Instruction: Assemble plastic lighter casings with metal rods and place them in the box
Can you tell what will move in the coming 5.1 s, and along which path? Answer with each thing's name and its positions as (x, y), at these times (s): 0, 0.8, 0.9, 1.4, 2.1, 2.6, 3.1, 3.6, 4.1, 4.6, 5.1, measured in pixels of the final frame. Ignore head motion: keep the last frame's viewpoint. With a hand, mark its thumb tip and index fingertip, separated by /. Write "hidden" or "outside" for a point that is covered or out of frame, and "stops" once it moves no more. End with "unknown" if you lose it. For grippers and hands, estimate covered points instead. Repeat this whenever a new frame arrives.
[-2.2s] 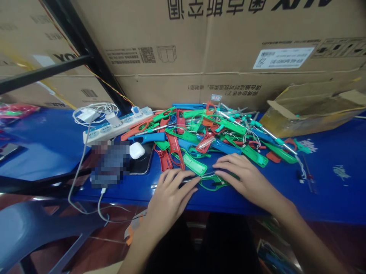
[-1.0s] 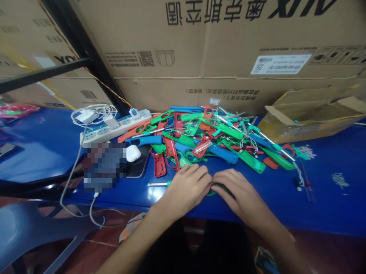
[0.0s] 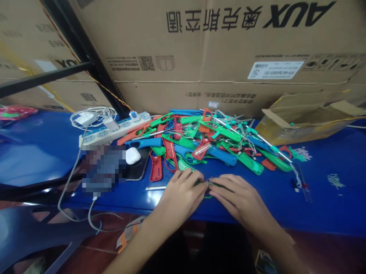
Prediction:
metal rod with teal collar: (164, 187) (161, 186) (162, 186) (161, 189) (160, 191) (159, 194) (150, 205) (150, 203) (150, 201) (150, 199) (160, 194)
left hand: (205, 189)/(208, 186) (196, 200)/(202, 187) (197, 200)/(202, 185) (197, 200)/(202, 183) (198, 201)/(203, 184) (201, 202)/(203, 186) (201, 194)/(200, 192) (207, 188)/(204, 187) (208, 184)/(205, 182) (206, 180)/(209, 180) (204, 181)/(212, 178)
right hand: (214, 193)/(208, 190) (210, 199)/(206, 185) (209, 200)/(206, 187) (208, 200)/(204, 191) (208, 201)/(203, 188) (208, 202)/(206, 190) (210, 198)/(209, 185) (213, 197)/(209, 193) (214, 196)/(206, 193) (213, 197)/(207, 193) (210, 197)/(205, 189)

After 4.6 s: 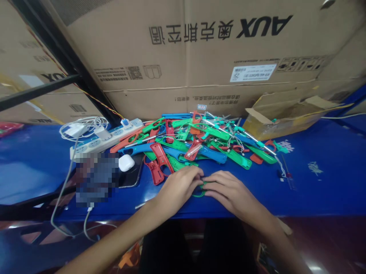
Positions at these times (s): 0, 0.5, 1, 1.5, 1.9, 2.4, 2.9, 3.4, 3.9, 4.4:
metal rod with teal collar: (146, 203) (155, 197) (136, 205) (158, 194) (160, 194) (159, 195) (158, 195) (166, 191) (163, 192) (139, 199)
left hand: (199, 179)/(202, 179) (197, 180)/(204, 176) (183, 192)/(188, 184) (182, 196)/(187, 185) (185, 197)/(190, 188) (190, 196)/(193, 187) (193, 196)/(193, 188) (175, 187)/(180, 176) (164, 181)/(168, 174) (139, 155)/(138, 151)
right hand: (207, 194)/(200, 191) (204, 195)/(199, 188) (204, 197)/(200, 188) (204, 197)/(199, 188) (205, 198)/(200, 189) (205, 196)/(200, 188) (202, 201)/(200, 188) (208, 189)/(206, 175) (210, 187)/(208, 175) (207, 193)/(201, 178)

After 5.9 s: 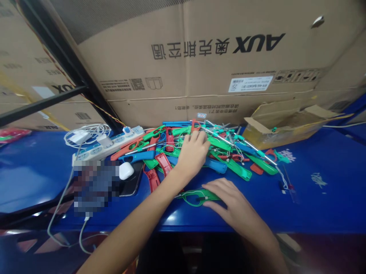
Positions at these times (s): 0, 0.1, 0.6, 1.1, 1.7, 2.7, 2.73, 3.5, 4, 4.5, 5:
metal rod with teal collar: (177, 197) (177, 197) (177, 197) (177, 197) (177, 197) (160, 200) stops
teal plastic trigger: hidden hidden hidden hidden (210, 146) (186, 195) (187, 195) (193, 198) (196, 197) stops
left hand: (206, 147)/(207, 147) (207, 146)/(207, 147) (215, 148)/(210, 149) (213, 149)/(213, 150) (216, 150)/(223, 149) (182, 195)/(185, 193) (184, 195)/(187, 194) (188, 196)/(187, 198) (195, 196)/(191, 196) stops
right hand: (205, 203)/(201, 188) (205, 202)/(201, 188) (205, 202)/(201, 189) (205, 202)/(201, 189) (205, 202)/(201, 190) (207, 202)/(202, 196) (207, 202)/(202, 196) (209, 202)/(200, 201) (210, 200)/(203, 196) (209, 199)/(205, 200) (210, 199)/(204, 200)

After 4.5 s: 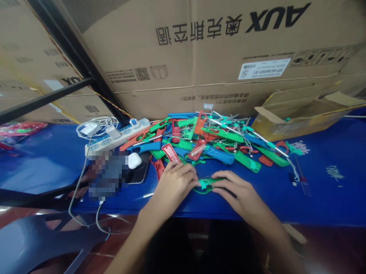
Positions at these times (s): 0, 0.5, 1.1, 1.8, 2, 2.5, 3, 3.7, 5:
right hand: (215, 188)/(211, 189) (216, 188)/(210, 189) (215, 188)/(210, 188) (215, 187)/(212, 188) (214, 190)/(213, 188) (216, 189)/(216, 190) (215, 188)/(216, 189) (215, 189)/(215, 188) (215, 189)/(204, 185)

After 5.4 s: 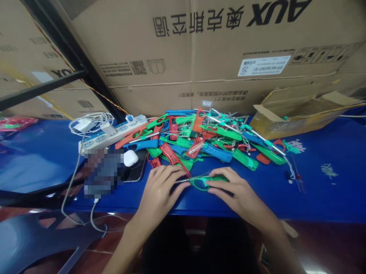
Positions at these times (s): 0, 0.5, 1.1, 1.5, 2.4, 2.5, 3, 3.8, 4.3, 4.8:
metal rod with teal collar: (176, 182) (178, 183) (178, 183) (175, 186) (163, 188) (163, 188) (172, 186) (166, 189) stops
clear lighter fuel tank: hidden hidden hidden hidden hidden hidden hidden (191, 138) (155, 180) (164, 182)
left hand: (188, 183)/(188, 175) (184, 183)/(187, 182) (184, 184)/(187, 181) (183, 189)/(190, 186) (180, 189)/(187, 187) (181, 189)/(186, 187) (178, 185)/(182, 178) (195, 141)/(193, 140) (157, 180)/(151, 180) (168, 182)/(159, 182)
right hand: (211, 189)/(203, 185) (212, 188)/(204, 187) (211, 188)/(203, 186) (209, 194)/(203, 188) (211, 186)/(207, 176) (212, 184)/(207, 175) (222, 174)/(218, 170) (285, 167)/(284, 160) (298, 146)/(301, 150) (304, 137)/(305, 146)

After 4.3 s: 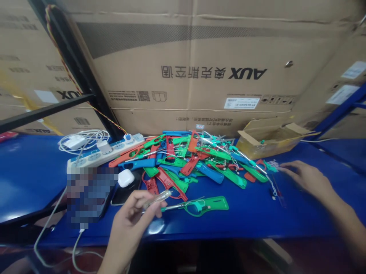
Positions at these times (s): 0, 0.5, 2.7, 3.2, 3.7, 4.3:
clear lighter fuel tank: (157, 199) (166, 201) (179, 207) (171, 202) stops
left hand: (160, 199)/(152, 200) (171, 201)/(161, 202) (182, 209)/(175, 210) (173, 203)/(168, 200) (173, 204)/(169, 200) (174, 207)/(175, 197)
right hand: (277, 165)/(280, 169) (279, 158)/(282, 165) unknown

